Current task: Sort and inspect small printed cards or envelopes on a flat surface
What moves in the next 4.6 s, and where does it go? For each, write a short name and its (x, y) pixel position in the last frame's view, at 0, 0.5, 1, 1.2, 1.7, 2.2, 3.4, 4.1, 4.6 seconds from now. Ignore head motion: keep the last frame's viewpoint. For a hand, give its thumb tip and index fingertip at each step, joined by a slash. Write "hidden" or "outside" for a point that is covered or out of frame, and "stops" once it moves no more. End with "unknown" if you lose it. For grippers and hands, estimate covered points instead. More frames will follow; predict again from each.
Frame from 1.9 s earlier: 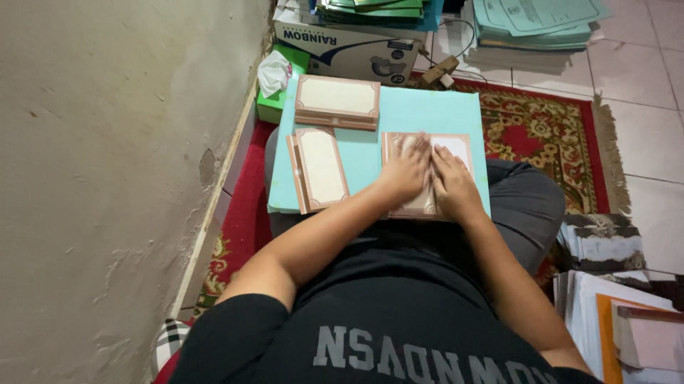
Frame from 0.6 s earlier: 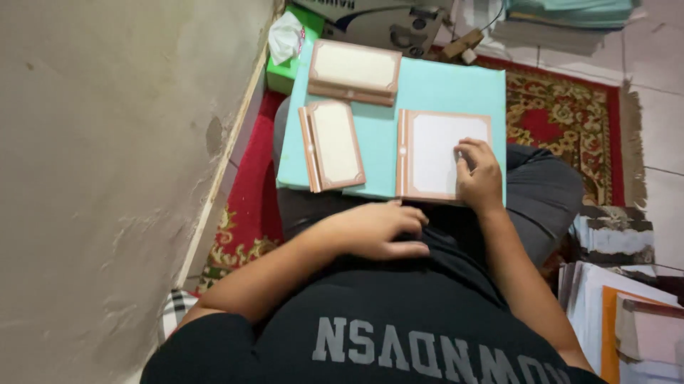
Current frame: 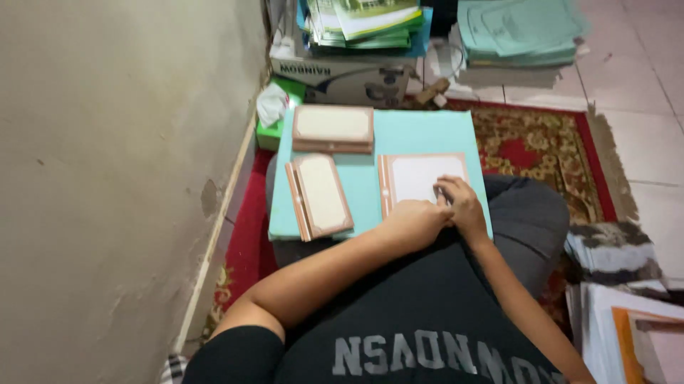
cream card with brown border: (425, 186) (425, 186) (422, 192) (422, 192) (417, 194) (416, 194) (406, 195) stops
left hand: (438, 212)/(442, 199) (440, 214)/(442, 187) (438, 219)/(433, 183) (438, 219)/(434, 184) (438, 219)/(433, 187) (438, 218)/(433, 187) (440, 198)/(432, 190) stops
right hand: (440, 195)/(435, 185) (448, 191)/(445, 184) (454, 198)/(476, 194) (455, 197)/(477, 187) (475, 194)/(474, 173) (460, 197)/(475, 175) (440, 198)/(439, 184) (437, 201)/(439, 185) (435, 204)/(438, 185)

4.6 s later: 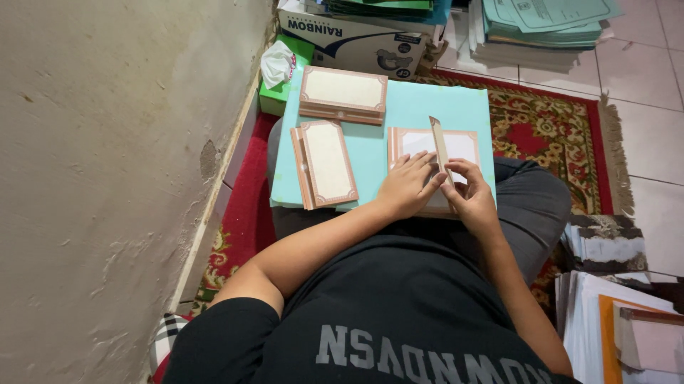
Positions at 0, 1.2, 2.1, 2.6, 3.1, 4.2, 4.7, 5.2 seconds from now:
cream card with brown border: (433, 169) (434, 170) (439, 165) (437, 169) (437, 169) (437, 169) (427, 167) (416, 169)
left hand: (445, 177)/(439, 169) (446, 177)/(440, 167) (444, 183)/(439, 166) (439, 193)/(444, 171) (442, 197)/(444, 167) (440, 213)/(436, 164) (432, 206)/(437, 167) (433, 178)/(443, 154)
right hand: (441, 185)/(447, 166) (446, 184)/(451, 165) (481, 171)/(475, 172) (479, 180)/(483, 163) (479, 179)/(484, 163) (467, 177)/(458, 165) (427, 185)/(418, 181) (397, 214)/(408, 178)

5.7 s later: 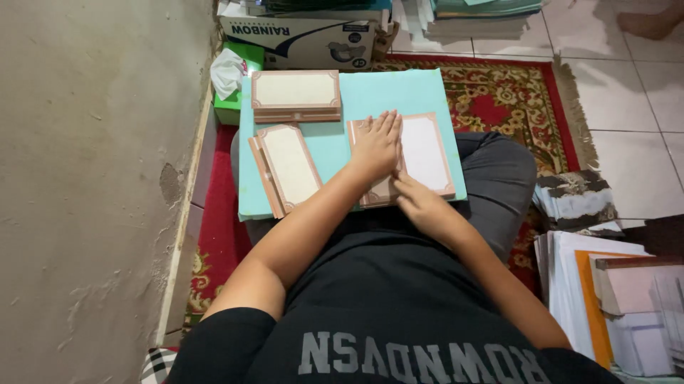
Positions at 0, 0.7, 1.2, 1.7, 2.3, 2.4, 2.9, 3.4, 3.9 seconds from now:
left hand: (399, 141)/(400, 118) (393, 157)/(390, 130) (394, 159)/(391, 130) (393, 159)/(391, 130) (394, 158)/(391, 131) (392, 160)/(388, 131) (393, 159)/(388, 130) (393, 159)/(388, 130) (393, 160)/(395, 131)
right hand: (399, 198)/(386, 179) (408, 174)/(400, 144) (406, 162)/(398, 131) (403, 152)/(396, 124) (403, 167)/(392, 141) (402, 158)/(389, 131) (407, 187)/(397, 161) (407, 171)/(397, 140) (406, 167)/(401, 138)

